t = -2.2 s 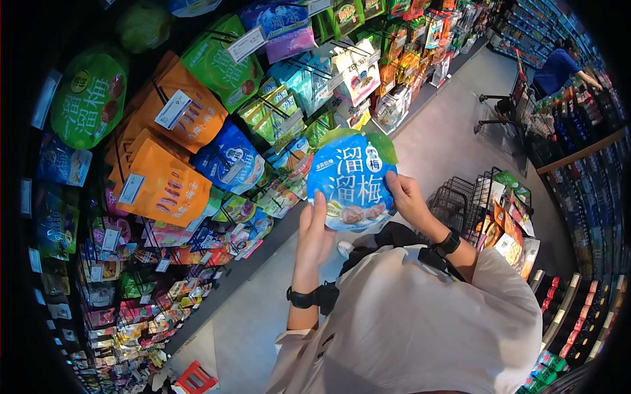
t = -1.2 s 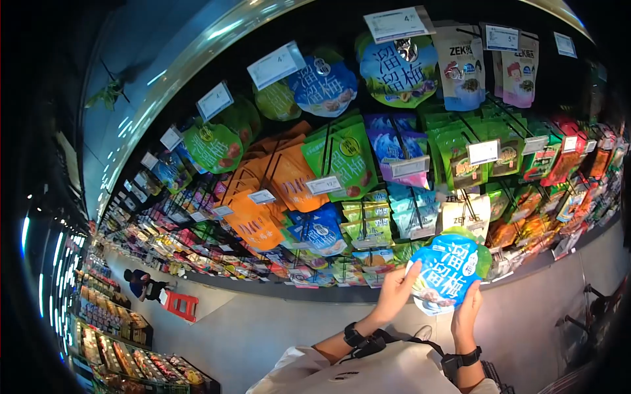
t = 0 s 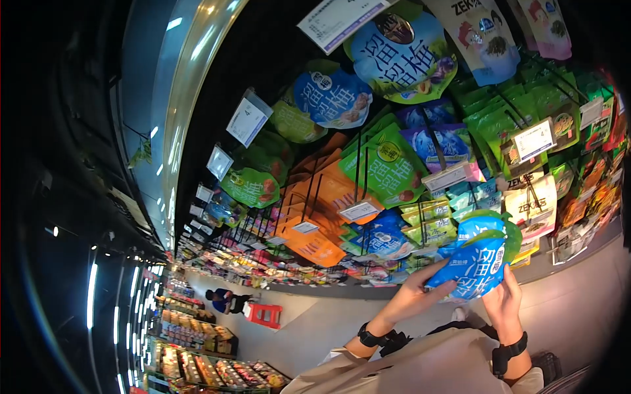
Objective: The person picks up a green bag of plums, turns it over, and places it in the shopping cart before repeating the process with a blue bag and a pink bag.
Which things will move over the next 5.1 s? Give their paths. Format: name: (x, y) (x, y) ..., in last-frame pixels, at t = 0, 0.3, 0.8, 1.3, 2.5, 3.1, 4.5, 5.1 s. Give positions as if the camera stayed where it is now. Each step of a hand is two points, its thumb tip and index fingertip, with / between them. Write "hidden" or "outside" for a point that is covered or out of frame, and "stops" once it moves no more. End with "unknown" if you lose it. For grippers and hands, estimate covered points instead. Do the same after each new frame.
blue bag of plums: (475, 264) (378, 220) (299, 164) (291, 156) (298, 159) (304, 154) (322, 119) (316, 116)
blue bag of plums: (483, 225) (472, 273) (488, 275) (499, 273) (491, 264) (497, 261) (503, 249) (442, 235)
left hand: (452, 289)/(450, 259) (338, 240)/(336, 221) (269, 194)/(273, 173) (267, 177)/(273, 159) (271, 185)/(274, 166) (281, 184)/(281, 166) (313, 156)/(315, 150) (290, 179)/(264, 168)
right hand: (509, 264)/(492, 254) (510, 267)/(489, 268) (524, 275)/(503, 273) (533, 275)/(512, 272) (524, 260)/(506, 264) (528, 257)/(510, 261) (514, 281)/(523, 254) (450, 269)/(462, 242)

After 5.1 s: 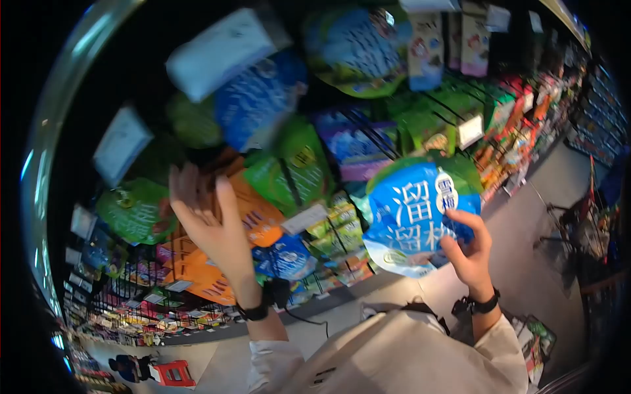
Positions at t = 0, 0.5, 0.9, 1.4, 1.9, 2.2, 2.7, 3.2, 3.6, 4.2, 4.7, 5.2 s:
blue bag of plums: (422, 215) (360, 194) (322, 177) (299, 141) (278, 126) (285, 122) (273, 104) (281, 117) (276, 117) (273, 113) (281, 110) (287, 106)
left hand: (222, 181)/(179, 168) (224, 195)/(188, 129) (209, 142)/(168, 65) (252, 106)/(214, 25) (245, 115)/(255, 61) (256, 137)/(264, 92) (282, 132)/(248, 83) (229, 145)/(206, 129) (228, 152)/(214, 133) (273, 164)/(221, 122) (272, 171)/(237, 138) (260, 189)/(214, 161)
right hand: (440, 243)/(447, 214) (372, 230)/(417, 168) (345, 209)/(375, 129) (337, 169)/(375, 82) (313, 156)/(343, 90) (311, 141)/(336, 85) (316, 128)/(322, 77) (347, 111)/(352, 92) (347, 105)/(339, 91) (333, 123)/(332, 101) (328, 140)/(324, 123) (325, 190)/(340, 134)

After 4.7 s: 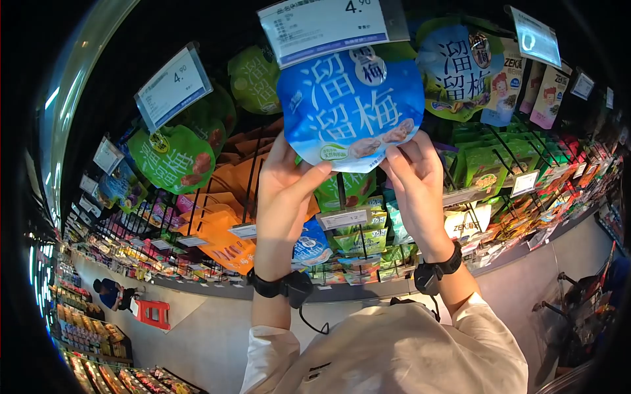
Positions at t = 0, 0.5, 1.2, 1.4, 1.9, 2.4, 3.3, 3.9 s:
left hand: (329, 164)/(300, 116) (311, 178)/(270, 134) (355, 275)/(364, 268) (386, 282)/(390, 273) (453, 356)/(450, 346) (496, 347)/(495, 345) outside outside
right hand: (394, 150)/(393, 130) (377, 199)/(408, 149) (482, 342)/(485, 333) (502, 387)/(505, 380) outside outside outside outside

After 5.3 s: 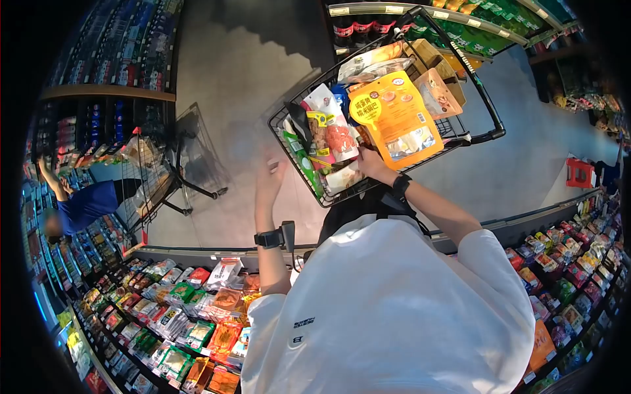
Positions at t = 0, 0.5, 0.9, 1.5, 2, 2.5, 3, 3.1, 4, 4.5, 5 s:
pink bag of plums: hidden hidden hidden hidden (358, 164) (359, 166) (387, 199) (386, 217) (465, 343) (485, 356) (514, 330)
left hand: (285, 160)/(267, 146) (252, 191)/(241, 183) (245, 206)/(236, 197) (251, 202)/(245, 190) (269, 188)/(263, 171) (339, 197)/(336, 179) (384, 222)/(368, 212) (385, 235)/(373, 229) (475, 342)/(470, 339) (495, 351)/(494, 346) (522, 325)/(520, 321)
right hand: (356, 156)/(357, 154) (350, 158)/(350, 161) (355, 152)/(357, 156) (357, 160)/(357, 157) (367, 167)/(368, 164) (400, 143)/(388, 126) (398, 179)/(389, 172) (397, 204)/(394, 196) (465, 313)/(462, 312) (457, 333)/(456, 327) (489, 326)/(489, 320)

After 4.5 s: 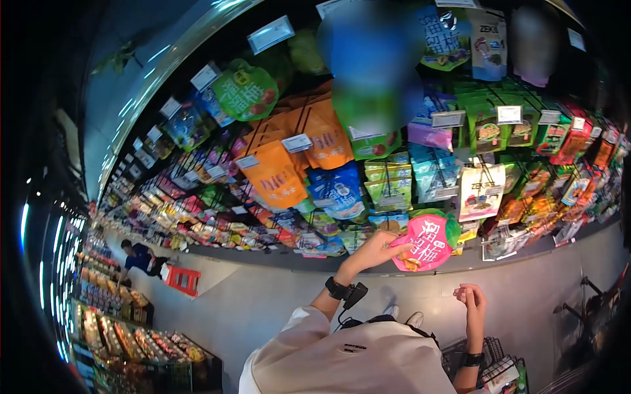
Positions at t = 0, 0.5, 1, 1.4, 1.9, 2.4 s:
pink bag of plums: (425, 241) (364, 259) (267, 227) (250, 220) (243, 211) (243, 199)
left hand: (411, 248)/(406, 250) (353, 269)/(351, 268) (259, 240)/(260, 234) (246, 227)/(246, 221) (236, 215)/(239, 214) (234, 202)/(239, 200)
right hand: (469, 287)/(462, 287) (409, 274)/(404, 277) (345, 272)/(343, 274) (332, 255)/(331, 259) (327, 238)/(326, 242) (264, 224)/(266, 224)

